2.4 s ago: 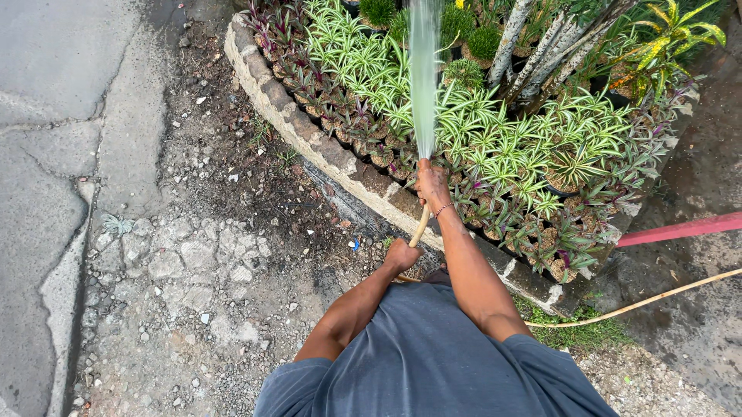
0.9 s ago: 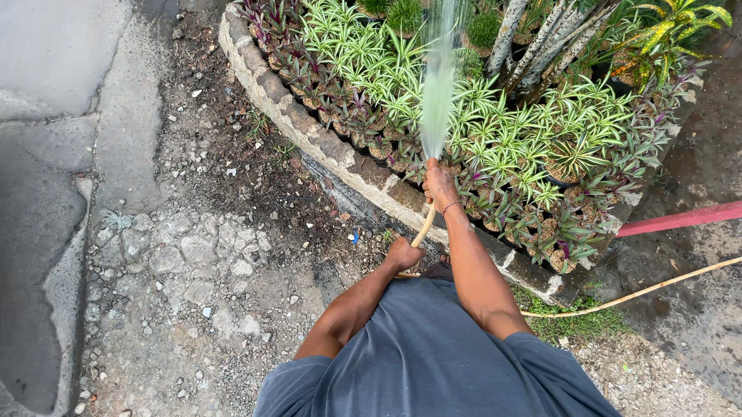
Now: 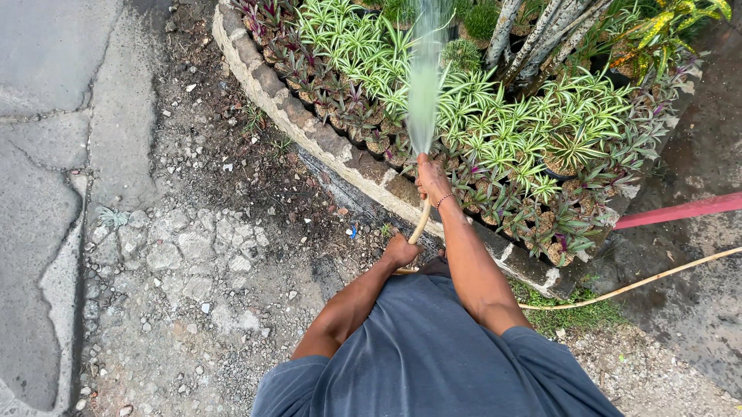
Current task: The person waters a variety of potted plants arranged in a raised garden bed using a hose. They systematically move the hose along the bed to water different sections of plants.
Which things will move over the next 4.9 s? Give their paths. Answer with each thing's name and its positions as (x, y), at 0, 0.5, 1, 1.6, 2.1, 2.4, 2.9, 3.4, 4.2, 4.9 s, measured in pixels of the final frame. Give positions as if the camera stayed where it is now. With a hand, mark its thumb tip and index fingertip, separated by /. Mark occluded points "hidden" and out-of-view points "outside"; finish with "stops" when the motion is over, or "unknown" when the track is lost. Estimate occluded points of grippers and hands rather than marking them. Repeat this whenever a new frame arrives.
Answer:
beige garden hose: (422, 221) (425, 225) (435, 228) (462, 238) (561, 273) (613, 302) (650, 315) outside outside outside
left hand: (430, 257)/(418, 259) (431, 256)/(418, 259) (431, 255)/(429, 258) (453, 259)/(448, 261) (536, 286)/(537, 287) (589, 316)/(579, 321) (618, 334)/(603, 342) (696, 298)/(674, 306) outside (735, 316)/(691, 329)
right hand: (418, 158)/(418, 175) (437, 160)/(435, 177) (462, 169)/(460, 188) (485, 181)/(485, 198) (612, 225)/(606, 241) (660, 248)/(655, 266) (715, 257)/(709, 274) outside outside outside

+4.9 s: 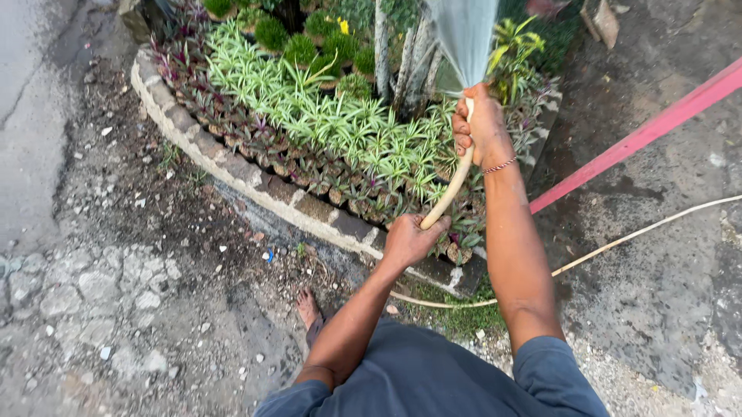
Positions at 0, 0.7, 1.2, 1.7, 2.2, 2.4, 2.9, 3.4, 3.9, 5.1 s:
beige garden hose: (450, 193) (411, 258) (437, 254) (443, 249) (405, 243) (402, 245) (429, 289) (462, 383) outside outside
left hand: (450, 229)/(431, 249) (412, 294)/(394, 306) (430, 287)/(416, 291) (436, 283)/(419, 288) (410, 275)/(393, 285) (408, 274)/(392, 287) (422, 325)/(407, 334) outside outside outside
right hand: (466, 94)/(465, 118) (413, 200)/(415, 212) (465, 192)/(459, 205) (461, 183)/(459, 197) (411, 168)/(407, 186) (406, 174)/(409, 188) (450, 220)/(450, 235) (469, 311)/(471, 324) (473, 347)/(479, 363) (686, 375)/(696, 389)

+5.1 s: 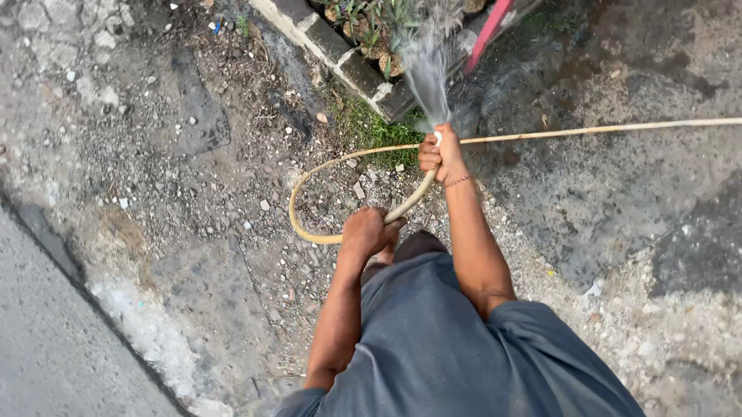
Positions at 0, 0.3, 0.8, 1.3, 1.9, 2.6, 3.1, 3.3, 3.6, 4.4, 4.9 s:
beige garden hose: (414, 198) (430, 251) (511, 288) (563, 193) (609, 151) (629, 138) (674, 109) (721, 80) outside outside outside
left hand: (404, 230)/(391, 230) (427, 283)/(416, 285) (515, 326)/(495, 331) (578, 223)/(554, 234) (639, 175)/(615, 192) (661, 162)/(637, 179) (702, 132)/(670, 145) outside/(710, 113) outside/(733, 66) outside outside
right hand: (431, 124)/(433, 139) (436, 173)/(438, 189) (531, 189)/(532, 206) (565, 104)/(570, 119) (598, 67)/(604, 80) (612, 54)/(621, 66) (685, 25)/(690, 39) outside outside outside outside

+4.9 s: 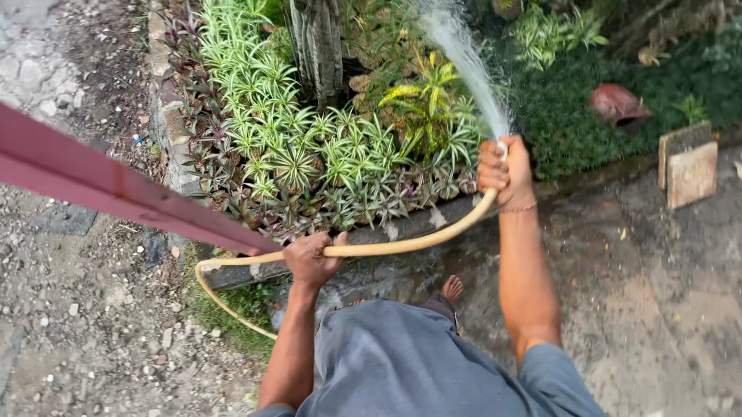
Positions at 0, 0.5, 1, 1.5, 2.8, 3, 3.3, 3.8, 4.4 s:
beige garden hose: (400, 246) (520, 223) (492, 199) (450, 170) (537, 86) (543, 85) (545, 88) (554, 86) (554, 86)
left hand: (345, 241)/(328, 263) (465, 212)/(459, 235) (433, 193)/(434, 217) (379, 202)/(387, 227) (467, 107)/(455, 131) (471, 109)/(458, 133) (474, 109)/(461, 133) (480, 107)/(466, 130) (482, 106)/(466, 130)
right hand: (503, 136)/(501, 156) (587, 124)/(586, 138) (542, 93)/(545, 105) (484, 21)/(496, 32) outside outside outside outside outside

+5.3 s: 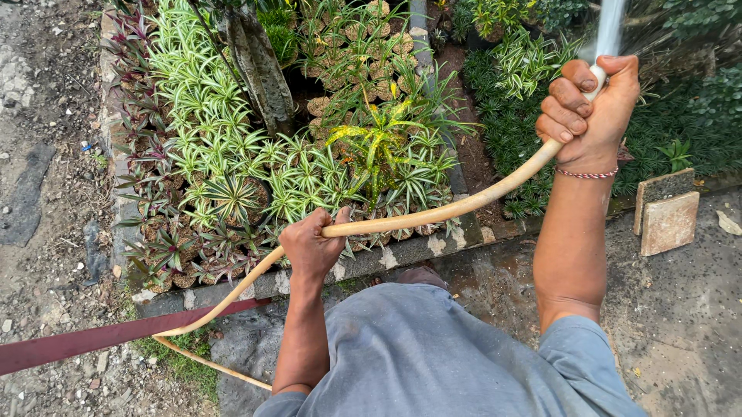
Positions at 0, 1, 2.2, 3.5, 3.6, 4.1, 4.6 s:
beige garden hose: (415, 219) (415, 221) (402, 213) (401, 216) (403, 219) (421, 232) (408, 239)
left hand: (350, 217)/(328, 244) (352, 219)/(329, 246) (346, 216)/(324, 240) (345, 219)/(324, 242) (348, 222)/(326, 245) (358, 230)/(337, 253) (345, 232)/(326, 256)
right hand: (606, 69)/(595, 96) (592, 73)/(585, 99) (552, 76)/(547, 99) (555, 86)/(548, 109) (563, 93)/(555, 116) (603, 125)/(587, 147) (574, 128)/(560, 148)

